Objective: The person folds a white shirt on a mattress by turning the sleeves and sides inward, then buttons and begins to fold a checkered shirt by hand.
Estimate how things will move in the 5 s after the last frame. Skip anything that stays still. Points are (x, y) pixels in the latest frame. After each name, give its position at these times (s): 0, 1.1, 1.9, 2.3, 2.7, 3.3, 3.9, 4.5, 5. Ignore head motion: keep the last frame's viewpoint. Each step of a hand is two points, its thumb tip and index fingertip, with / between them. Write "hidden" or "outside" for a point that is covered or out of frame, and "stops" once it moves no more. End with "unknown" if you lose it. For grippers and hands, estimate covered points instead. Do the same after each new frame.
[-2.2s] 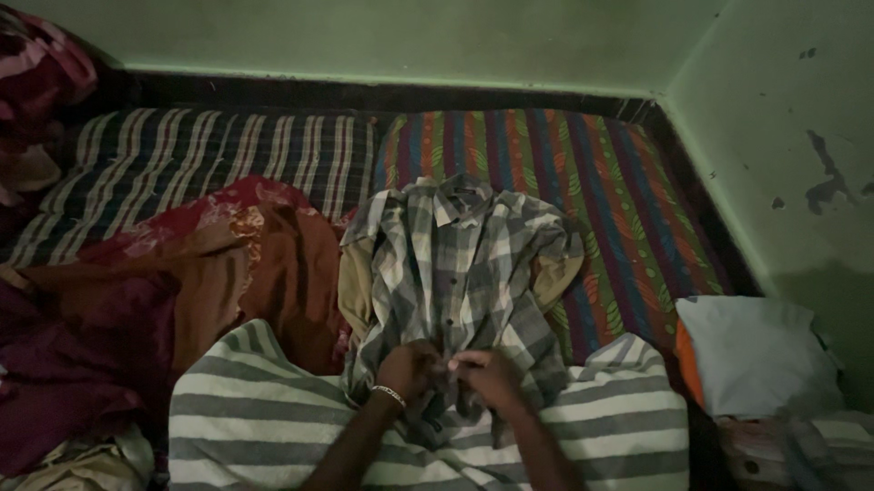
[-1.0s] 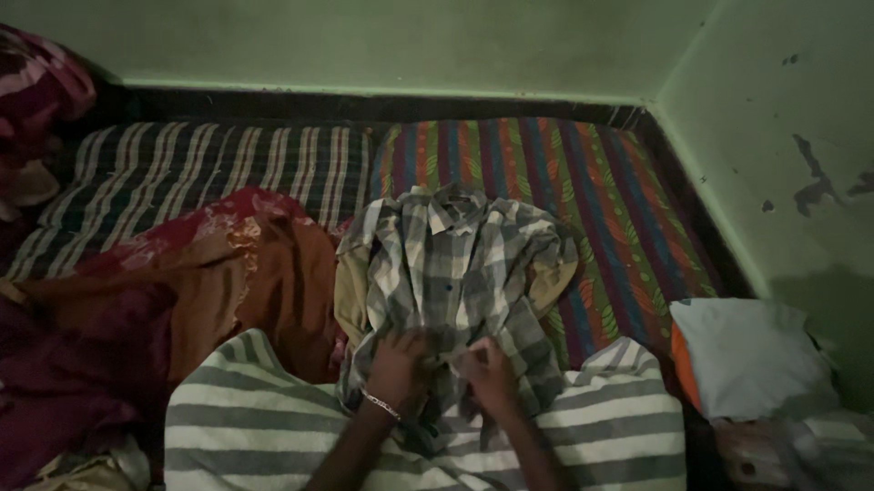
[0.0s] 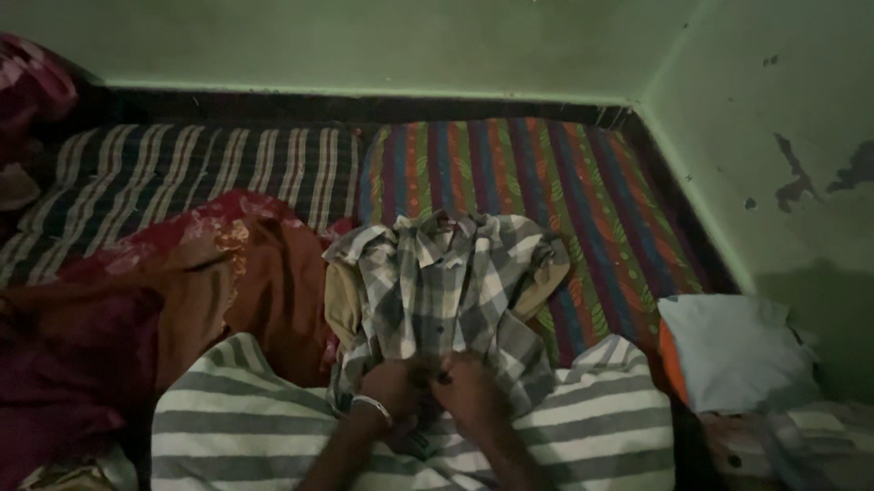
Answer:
left hand: (426, 385)/(428, 369) (431, 369)/(429, 364) (418, 373)/(419, 357) (413, 405)/(399, 407) (429, 362)/(432, 351) (443, 384)/(430, 370) (426, 379)/(432, 358) (425, 392)/(409, 390) (426, 335)/(431, 321)
right hand: (433, 382)/(445, 370) (447, 367)/(449, 372) (477, 349)/(478, 342) (459, 393)/(458, 403) (442, 376)/(446, 367) (449, 370)/(457, 382) (452, 366)/(456, 349) (461, 369)/(476, 373) (438, 400)/(448, 405)

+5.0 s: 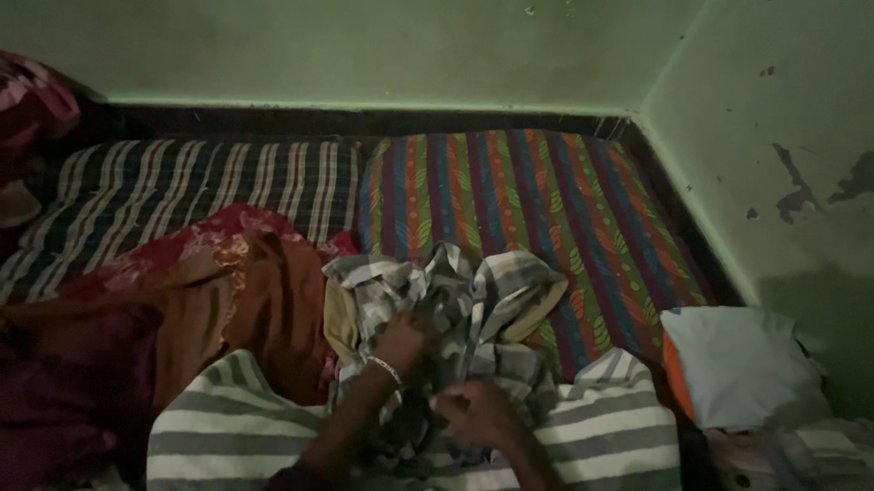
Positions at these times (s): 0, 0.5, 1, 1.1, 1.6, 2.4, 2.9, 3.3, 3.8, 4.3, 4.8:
left hand: (425, 347)/(430, 333) (424, 364)/(426, 341) (433, 372)/(429, 356) (433, 375)/(426, 360) (426, 373)/(424, 360) (425, 366)/(422, 359) (425, 369)/(423, 363) (427, 370)/(426, 364) (425, 356)/(408, 356) (391, 343)/(384, 310) (417, 226)/(402, 195)
right hand: (436, 415)/(446, 420) (430, 377)/(439, 374) (441, 371)/(440, 377) (446, 369)/(448, 371) (439, 372)/(444, 380) (440, 365)/(437, 361) (455, 364)/(448, 370) (451, 366)/(454, 375) (484, 349)/(480, 356) (501, 326)/(500, 318) (494, 277)/(488, 239)

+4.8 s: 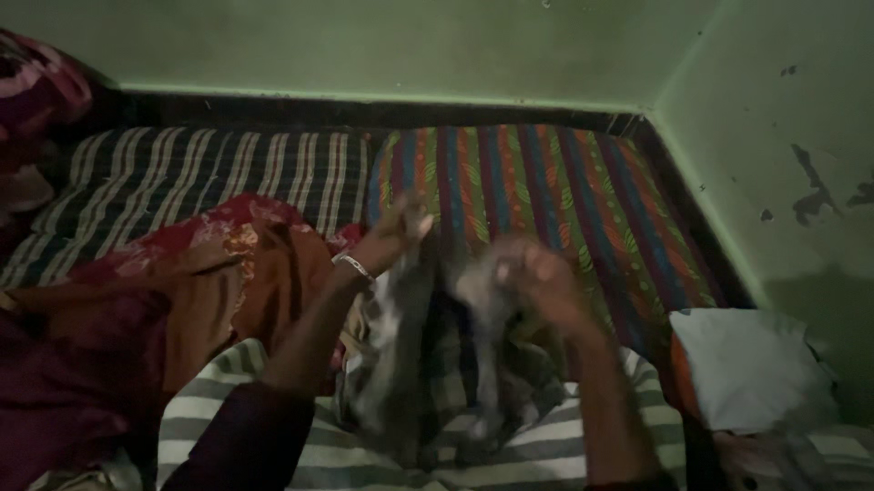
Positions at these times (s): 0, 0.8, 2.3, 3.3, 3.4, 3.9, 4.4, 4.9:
grey and white checkered shirt: (445, 348) (452, 298) (451, 295) (447, 297) (448, 297) (453, 316) stops
left hand: (429, 222)/(414, 190) (402, 348)/(407, 334) (447, 403)/(442, 354) (432, 413)/(438, 402) (427, 413)/(428, 398) (433, 434)/(431, 437) (418, 366)/(409, 359) (434, 379)/(428, 371)
right hand: (506, 274)/(501, 237) (450, 375)/(456, 330) (480, 363)/(493, 369) (485, 381)/(498, 383) (486, 383)/(498, 384) (473, 405)/(462, 394) (455, 372)/(456, 376) (460, 389)/(463, 378)

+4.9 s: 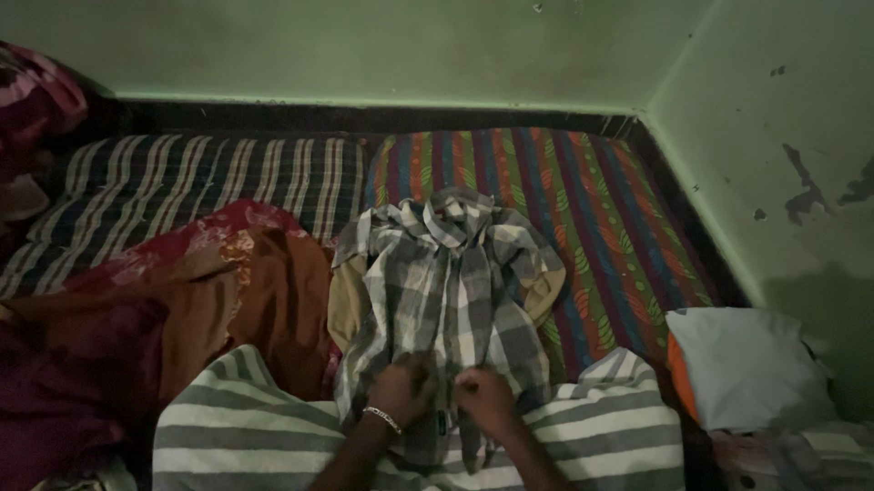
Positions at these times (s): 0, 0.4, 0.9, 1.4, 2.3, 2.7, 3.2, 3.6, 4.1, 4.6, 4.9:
left hand: (432, 387)/(426, 378) (436, 394)/(431, 379) (439, 387)/(430, 384) (438, 388)/(434, 386) (431, 387)/(434, 384) (432, 389)/(431, 383) (435, 380)/(430, 388) (430, 375)/(424, 365) (357, 360)/(355, 338) (408, 375)/(414, 360) (446, 413)/(432, 406)
right hand: (458, 396)/(461, 385) (451, 382)/(457, 366) (450, 385)/(461, 369) (451, 391)/(461, 373) (445, 389)/(450, 371) (442, 394)/(447, 376) (441, 389)/(447, 367) (444, 389)/(450, 371) (529, 373)/(541, 343) (536, 379)/(534, 337) (434, 347)/(436, 337)

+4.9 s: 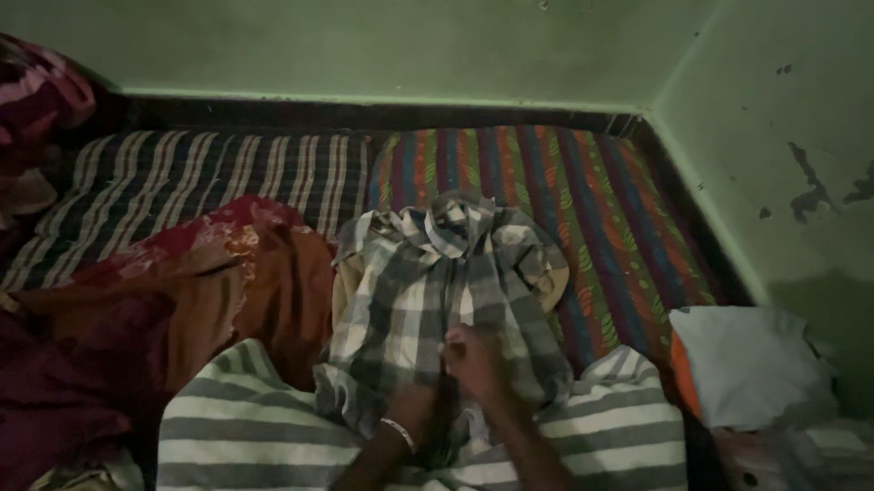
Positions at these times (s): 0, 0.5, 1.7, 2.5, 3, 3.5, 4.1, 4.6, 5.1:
left hand: (451, 409)/(438, 401) (439, 418)/(427, 361) (439, 357)/(433, 342) (437, 356)/(432, 351) (438, 354)/(435, 351) (438, 353)/(437, 347) (435, 353)/(436, 342) (438, 357)/(433, 337) (433, 355)/(424, 336)
right hand: (441, 343)/(443, 333) (445, 351)/(452, 338) (454, 354)/(461, 338) (449, 359)/(458, 339) (447, 360)/(458, 333) (454, 356)/(462, 335) (446, 363)/(456, 342) (442, 366)/(447, 344) (445, 357)/(448, 352)

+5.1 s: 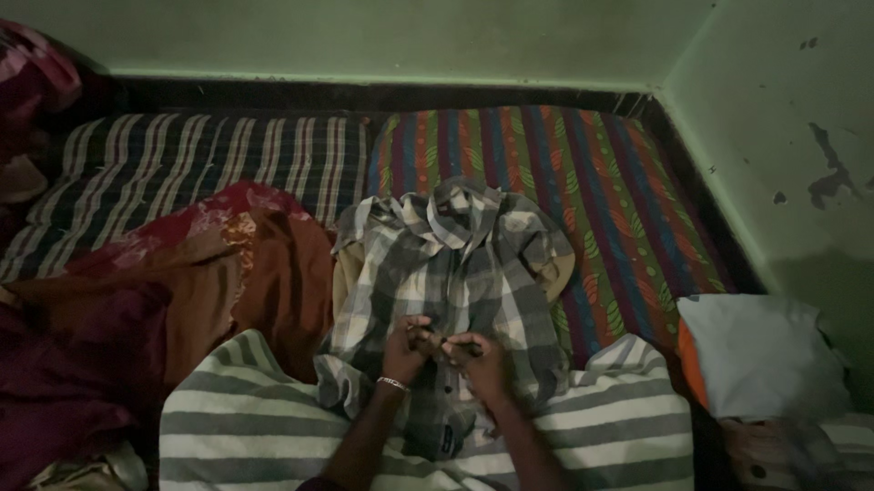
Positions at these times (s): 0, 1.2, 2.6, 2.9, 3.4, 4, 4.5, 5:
left hand: (433, 342)/(424, 324) (334, 343)/(329, 331) (422, 330)/(418, 319) (423, 329)/(421, 323) (431, 321)/(429, 315) stops
right hand: (445, 345)/(448, 339) (570, 368)/(570, 345) (435, 333)/(450, 304) (452, 325)/(460, 319) (450, 327)/(458, 305) (443, 327)/(449, 310) (445, 326)/(456, 312) (449, 328)/(458, 316)

